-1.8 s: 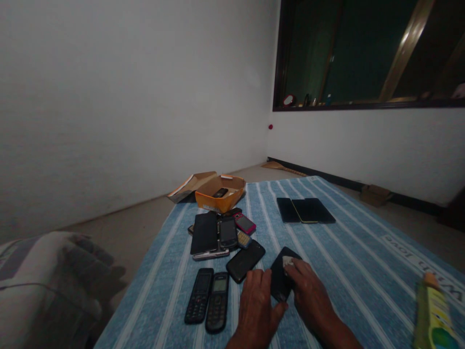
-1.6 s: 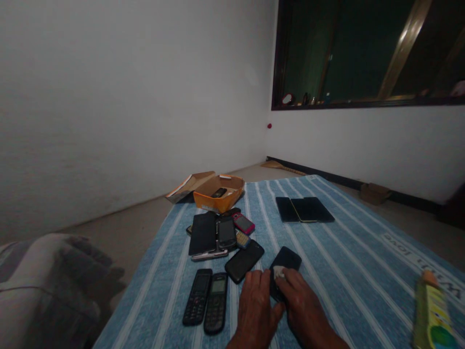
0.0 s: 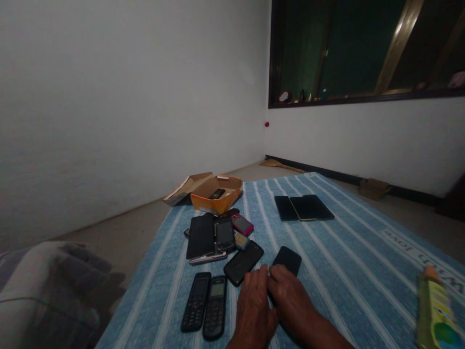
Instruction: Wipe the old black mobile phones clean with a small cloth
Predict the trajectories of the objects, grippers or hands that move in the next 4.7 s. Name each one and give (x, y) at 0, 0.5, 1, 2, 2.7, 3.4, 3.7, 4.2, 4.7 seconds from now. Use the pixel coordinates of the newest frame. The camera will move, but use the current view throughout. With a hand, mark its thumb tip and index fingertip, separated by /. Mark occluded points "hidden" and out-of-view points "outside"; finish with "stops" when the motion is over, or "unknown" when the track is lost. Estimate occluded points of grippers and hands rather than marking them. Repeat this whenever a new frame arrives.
black smartphone: (285, 265) (278, 278) (286, 262) (283, 271) (281, 271) (280, 265) stops
small white cloth: (272, 270) (273, 263) (273, 256) (295, 252) (283, 259) (281, 255) (279, 247) (277, 263) (279, 276)
left hand: (268, 301)/(267, 268) (274, 301)/(268, 267) (278, 294)/(274, 266) (277, 297)/(271, 268) (277, 299)/(273, 272) (277, 298)/(273, 272) (275, 296)/(273, 273) (274, 294)/(275, 275) (275, 299)/(277, 281)
right hand: (270, 287)/(259, 281) (283, 262)/(274, 267) (277, 268)/(270, 271) (300, 265)/(288, 261) (287, 273)/(276, 267) (286, 267)/(276, 265) (287, 258)/(275, 257) (283, 281)/(272, 275) (287, 296)/(272, 283)

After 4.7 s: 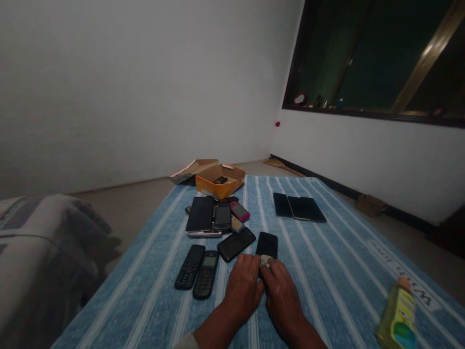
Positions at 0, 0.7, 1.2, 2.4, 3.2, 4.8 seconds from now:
black smartphone: (267, 250) (265, 253) (262, 250) (264, 264) (263, 264) (272, 260)
small white cloth: (265, 261) (267, 256) (270, 236) (263, 243) (263, 242) hidden
left hand: (258, 279)/(263, 265) (261, 283)/(266, 269) (265, 283)/(264, 269) (262, 285)/(262, 256) (261, 284)/(261, 248) (257, 282)/(268, 251)
right hand: (269, 279)/(258, 265) (269, 270)/(259, 265) (274, 242)/(266, 237) (264, 254)/(258, 257) (270, 252)/(260, 253) unknown

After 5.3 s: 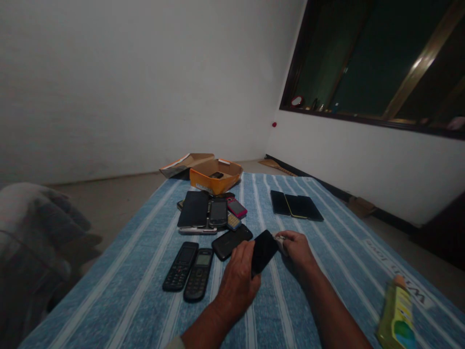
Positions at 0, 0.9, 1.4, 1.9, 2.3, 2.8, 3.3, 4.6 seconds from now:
black smartphone: (263, 252) (262, 251) (270, 256) (268, 253) (274, 260) (264, 248) (265, 250) (254, 240)
small white cloth: hidden (278, 244) (284, 241) (286, 247) (284, 237) (283, 245) (280, 240) (267, 243)
left hand: (250, 272)/(257, 242) (255, 269)/(254, 243) (259, 275)/(264, 249) (258, 271)/(261, 245) (262, 277)/(268, 253) (256, 265)/(257, 242) (258, 266)/(258, 244) (253, 253)/(245, 236)

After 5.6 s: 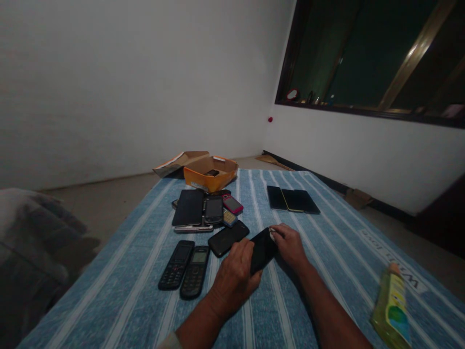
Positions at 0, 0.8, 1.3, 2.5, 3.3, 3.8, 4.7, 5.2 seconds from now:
black smartphone: (262, 250) (262, 256) (265, 254) (252, 234) (262, 238) (257, 243) (257, 254) (266, 251)
small white cloth: (272, 233) (258, 236) (267, 234) (262, 244) (270, 232) (266, 238) (260, 248) (286, 243)
left hand: (253, 267)/(257, 245) (255, 269)/(267, 246) (253, 271)/(266, 246) (252, 251)/(243, 231) (264, 268)/(259, 240) (251, 252)/(255, 237) (250, 248)/(253, 255) (249, 247)/(252, 256)
right hand: (272, 232)/(266, 229) (260, 243)/(250, 245) (267, 235)/(261, 239) (259, 231)/(256, 233) (270, 233)/(269, 240) (264, 247)/(261, 250) (264, 249)/(261, 255) (287, 246)/(282, 250)

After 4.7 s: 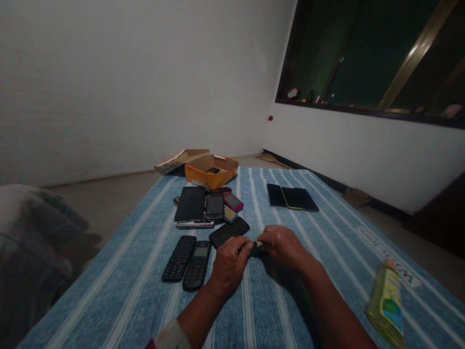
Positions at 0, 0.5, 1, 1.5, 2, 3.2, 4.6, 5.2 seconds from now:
black smartphone: (256, 249) (266, 246) (263, 242) (262, 241) (261, 242) (262, 241) (257, 246) (262, 242)
small white cloth: (259, 243) (285, 238) (281, 233) (279, 237) (277, 231) (275, 226) (262, 236) (279, 234)
right hand: (263, 245)/(260, 250) (285, 241)/(281, 245) (280, 237)/(275, 233) (274, 232)/(271, 228) (274, 227)/(269, 224) (278, 221)/(271, 223) (263, 236)/(258, 236) (275, 231)/(272, 230)

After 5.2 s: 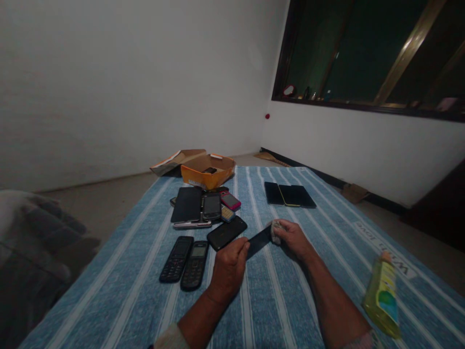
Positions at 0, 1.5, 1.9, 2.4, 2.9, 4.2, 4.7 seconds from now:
black smartphone: (259, 240) (256, 242) (256, 243) (257, 239) (253, 237) (251, 248) (258, 244)
small white cloth: (276, 232) (254, 232) (255, 231) (267, 223) (264, 237) (253, 242) (270, 234)
left hand: (248, 244)/(252, 244) (251, 240)/(257, 234) (252, 241)/(257, 233) (252, 240)/(256, 235) (247, 238)/(250, 232) (247, 241)/(253, 247) (250, 242)/(256, 250)
right hand: (273, 229)/(270, 228) (254, 233)/(251, 240) (255, 233)/(253, 238) (264, 226)/(259, 225) (260, 233)/(257, 234) (254, 243)/(256, 249) (271, 236)/(272, 243)

